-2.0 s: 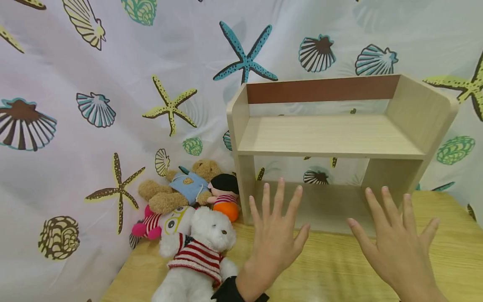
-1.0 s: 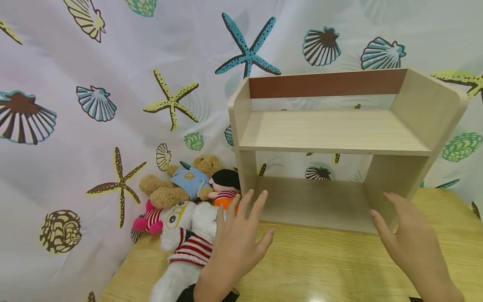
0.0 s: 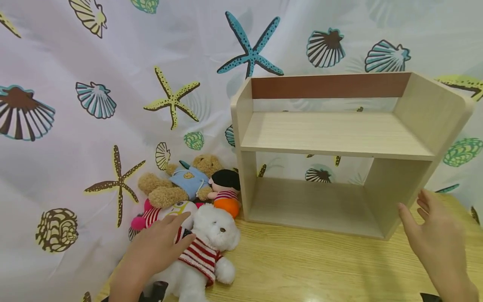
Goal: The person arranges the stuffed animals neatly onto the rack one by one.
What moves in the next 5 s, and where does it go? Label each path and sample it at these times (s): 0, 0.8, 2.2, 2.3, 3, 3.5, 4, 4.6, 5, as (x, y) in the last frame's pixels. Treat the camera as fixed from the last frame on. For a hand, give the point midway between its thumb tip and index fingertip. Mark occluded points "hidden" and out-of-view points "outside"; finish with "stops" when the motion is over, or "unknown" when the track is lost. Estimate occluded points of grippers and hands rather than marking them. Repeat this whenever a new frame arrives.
white teddy bear in striped sweater: (199, 254) (202, 256) (203, 261) (205, 262) (217, 261) (241, 245) (263, 227) (276, 217) (279, 208)
left hand: (197, 223) (201, 225) (205, 242) (206, 244) (221, 240) (241, 223) (256, 205) (264, 196) (271, 189)
right hand: (402, 196) (410, 184) stops

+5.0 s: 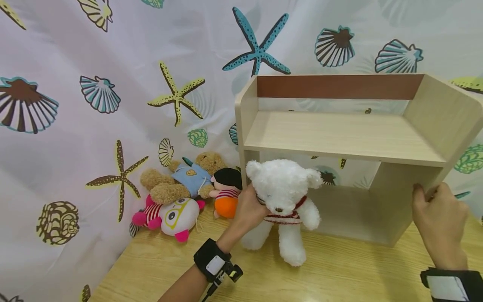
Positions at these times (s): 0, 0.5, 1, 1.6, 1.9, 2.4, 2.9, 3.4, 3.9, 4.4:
white teddy bear in striped sweater: (281, 211) (287, 203) (287, 198) (288, 192) (290, 189) (292, 183) (291, 181) stops
left hand: (273, 190) (276, 184) (276, 179) (279, 170) (282, 167) (283, 165) stops

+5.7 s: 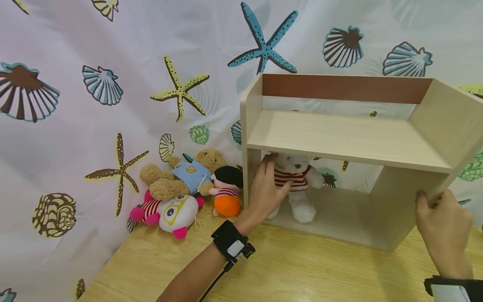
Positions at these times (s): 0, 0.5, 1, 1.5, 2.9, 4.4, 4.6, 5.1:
Shin-chan plush doll with orange shorts: (227, 190) (227, 190) (227, 190) (227, 190) (228, 187) (229, 187) (231, 184) (230, 179)
left hand: (284, 167) (274, 167) (243, 158) (236, 160) (243, 176) (239, 171) (239, 167) (232, 165)

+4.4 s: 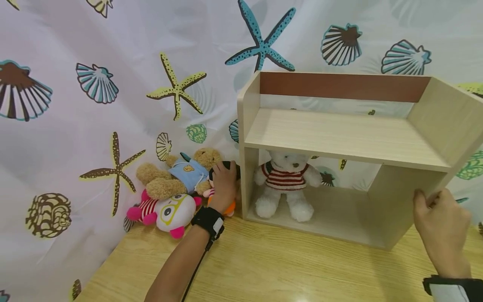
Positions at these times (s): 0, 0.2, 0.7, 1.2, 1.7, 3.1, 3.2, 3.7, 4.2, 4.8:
Shin-chan plush doll with orange shorts: (226, 186) (228, 184) (227, 179) (221, 175) (215, 178) (268, 200) (273, 202) (301, 203) (332, 203) (345, 201)
left hand: (237, 170) (237, 166) (229, 164) (219, 160) (206, 164) (252, 179) (258, 181) (284, 184) (313, 181) (329, 181)

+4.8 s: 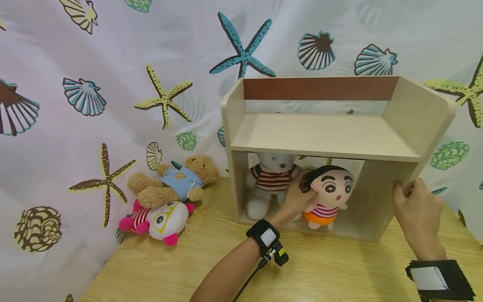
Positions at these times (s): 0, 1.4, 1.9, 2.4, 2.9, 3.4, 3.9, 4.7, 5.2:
Shin-chan plush doll with orange shorts: (328, 196) (344, 187) stops
left hand: (314, 179) (331, 172) (333, 170) (330, 166) (319, 168) (312, 170) (304, 170) (292, 168) (281, 166)

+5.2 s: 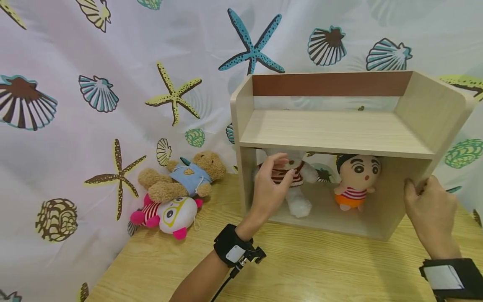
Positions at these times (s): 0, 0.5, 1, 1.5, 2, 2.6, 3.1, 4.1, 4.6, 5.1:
left hand: (289, 163) (270, 157) (257, 153) (248, 152) (240, 152) (229, 157) (220, 163) (196, 176) (191, 184) (190, 192)

